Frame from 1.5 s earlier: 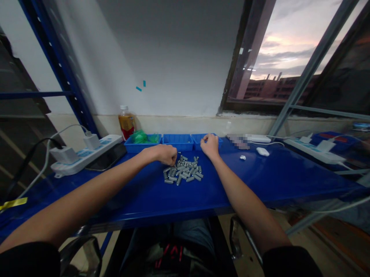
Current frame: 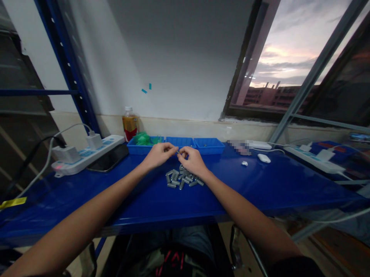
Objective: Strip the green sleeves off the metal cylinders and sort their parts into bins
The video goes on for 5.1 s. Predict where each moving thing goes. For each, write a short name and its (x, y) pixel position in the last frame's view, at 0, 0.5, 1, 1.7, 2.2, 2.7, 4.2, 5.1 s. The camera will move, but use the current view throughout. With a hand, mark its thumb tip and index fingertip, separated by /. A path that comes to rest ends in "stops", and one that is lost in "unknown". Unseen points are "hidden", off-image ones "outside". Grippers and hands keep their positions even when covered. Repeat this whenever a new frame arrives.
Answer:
small metal cylinder: (177, 150) (176, 149) (179, 149) (178, 150) (179, 149) (192, 144) hidden hidden
small metal cylinder: hidden hidden hidden hidden hidden hidden (178, 164) (180, 156)
left hand: (178, 149)/(176, 153) (176, 150)/(175, 145) (178, 152)/(180, 143) (178, 146)/(178, 154) (180, 150)/(178, 150) (177, 162)/(181, 161) (178, 166)/(179, 166) (179, 160)/(179, 159)
right hand: (179, 155)/(179, 157) (181, 155)/(182, 156) (180, 150)/(180, 151) (180, 151)/(181, 152) (180, 149)/(180, 152) (191, 145)/(191, 146) (202, 146)/(201, 146) (202, 145)/(199, 145)

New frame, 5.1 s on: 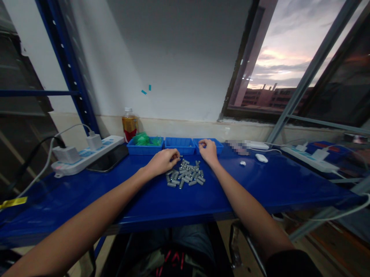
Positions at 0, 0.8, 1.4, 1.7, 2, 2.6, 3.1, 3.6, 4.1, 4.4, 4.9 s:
small metal cylinder: (180, 156) (180, 150) (179, 150) (179, 150) (187, 147) hidden hidden hidden hidden hidden hidden
small metal cylinder: hidden hidden hidden hidden hidden hidden (176, 164) (176, 162) (180, 153) stops
left hand: (179, 160)/(179, 159) (179, 151)/(179, 150) (180, 150)/(179, 156) (181, 152)/(179, 151) (179, 158)/(181, 156) (175, 165)/(179, 163) (175, 165)/(176, 164) (174, 163)/(178, 161) (177, 156)/(179, 154) (179, 153)/(179, 155) (181, 153)/(178, 151)
right hand: (201, 145)/(198, 145) (180, 149)/(180, 153) (179, 151)/(180, 149) (179, 148)/(180, 154) (187, 148)/(186, 148) (203, 145)/(203, 146) (202, 145)/(203, 147) (198, 144)/(198, 145) (181, 153)/(181, 158) (182, 152)/(181, 154) (181, 151)/(180, 154)

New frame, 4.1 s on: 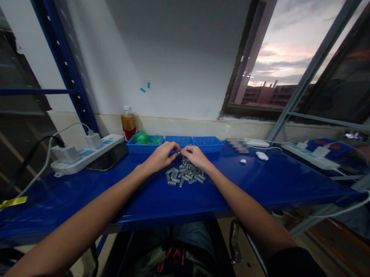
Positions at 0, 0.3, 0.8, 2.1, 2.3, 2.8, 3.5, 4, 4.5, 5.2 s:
small metal cylinder: (180, 152) (179, 150) (179, 149) (180, 150) (179, 149) (180, 150) (205, 141) hidden hidden hidden
small metal cylinder: hidden hidden hidden hidden hidden hidden hidden (177, 165) (175, 151) (179, 151)
left hand: (177, 155)/(179, 152) (179, 151)/(179, 154) (180, 152)/(178, 150) (181, 152)/(180, 148) (180, 148)/(180, 151) (181, 151)/(179, 156) (178, 165)/(183, 166) (176, 165)/(177, 167) (172, 154)/(173, 154) (179, 151)/(180, 152)
right hand: (181, 151)/(181, 156) (182, 151)/(181, 152) (181, 150)/(180, 153) (180, 149)/(181, 154) (181, 150)/(181, 151) (183, 153)/(178, 152) (203, 143)/(201, 141) (203, 142)/(203, 142) (182, 148)/(181, 152) (180, 154)/(179, 156)

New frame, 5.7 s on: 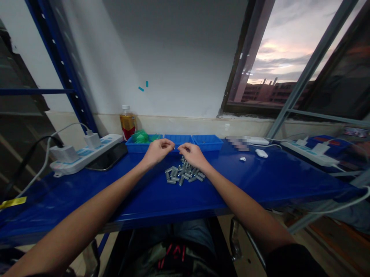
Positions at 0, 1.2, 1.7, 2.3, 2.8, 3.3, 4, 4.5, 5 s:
small metal cylinder: (175, 147) (178, 148) (178, 147) (179, 148) (178, 147) (179, 146) (181, 148) (205, 138) hidden
right hand: (180, 149)/(177, 152) (177, 147)/(179, 151) (178, 147)/(179, 151) (177, 147)/(179, 151) (178, 146)/(179, 149) (180, 145)/(180, 147) (181, 145)/(183, 145) (205, 139)/(204, 136) (185, 159)/(187, 161)

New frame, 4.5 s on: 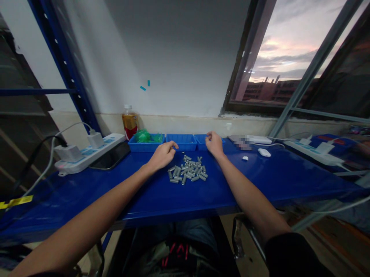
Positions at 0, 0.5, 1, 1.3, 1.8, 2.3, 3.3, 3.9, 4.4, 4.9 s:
small metal cylinder: hidden hidden (188, 154) (185, 153) (181, 152) (181, 149) (180, 147) (182, 146) (195, 140) (194, 141)
left hand: (173, 150)/(178, 149) (174, 150)/(178, 154) (175, 155)/(180, 155) (174, 155)/(179, 156) (176, 152)/(178, 156) (175, 149)/(179, 149) (180, 146)/(179, 152) (180, 147)/(179, 143) (170, 162)/(169, 158) (172, 163)/(170, 160)
right hand: (208, 138)/(206, 135) (188, 158)/(189, 160) (190, 156)/(190, 156) (187, 154)/(186, 154) (184, 153)/(182, 153) (183, 152)/(181, 149) (182, 151)/(179, 148) (183, 146)/(183, 148) (197, 143)/(196, 140) (197, 143)/(195, 140)

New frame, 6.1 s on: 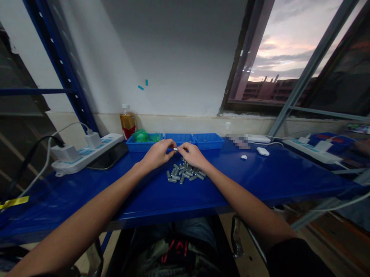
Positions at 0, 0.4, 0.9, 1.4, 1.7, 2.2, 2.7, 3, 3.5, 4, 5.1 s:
small metal cylinder: (176, 148) (178, 149) (176, 147) (177, 145) (177, 145) (175, 145) (192, 139) (195, 139) hidden hidden hidden
left hand: (175, 152)/(176, 149) (177, 148)/(175, 154) (176, 150)/(177, 147) (175, 146)/(175, 146) (176, 148)/(177, 144) (177, 148)/(176, 148) (177, 159)/(184, 157) (178, 161)/(179, 160) (174, 155)/(177, 151) (176, 153)/(177, 150) (176, 151)/(179, 144)
right hand: (178, 149)/(179, 153) (179, 150)/(178, 148) (178, 147)/(178, 150) (179, 145)/(179, 147) (180, 145)/(181, 147) (177, 145)/(179, 146) (193, 142)/(191, 140) (195, 141)/(193, 139) (193, 141)/(191, 137) (195, 146)/(193, 143) (179, 146)/(180, 152)

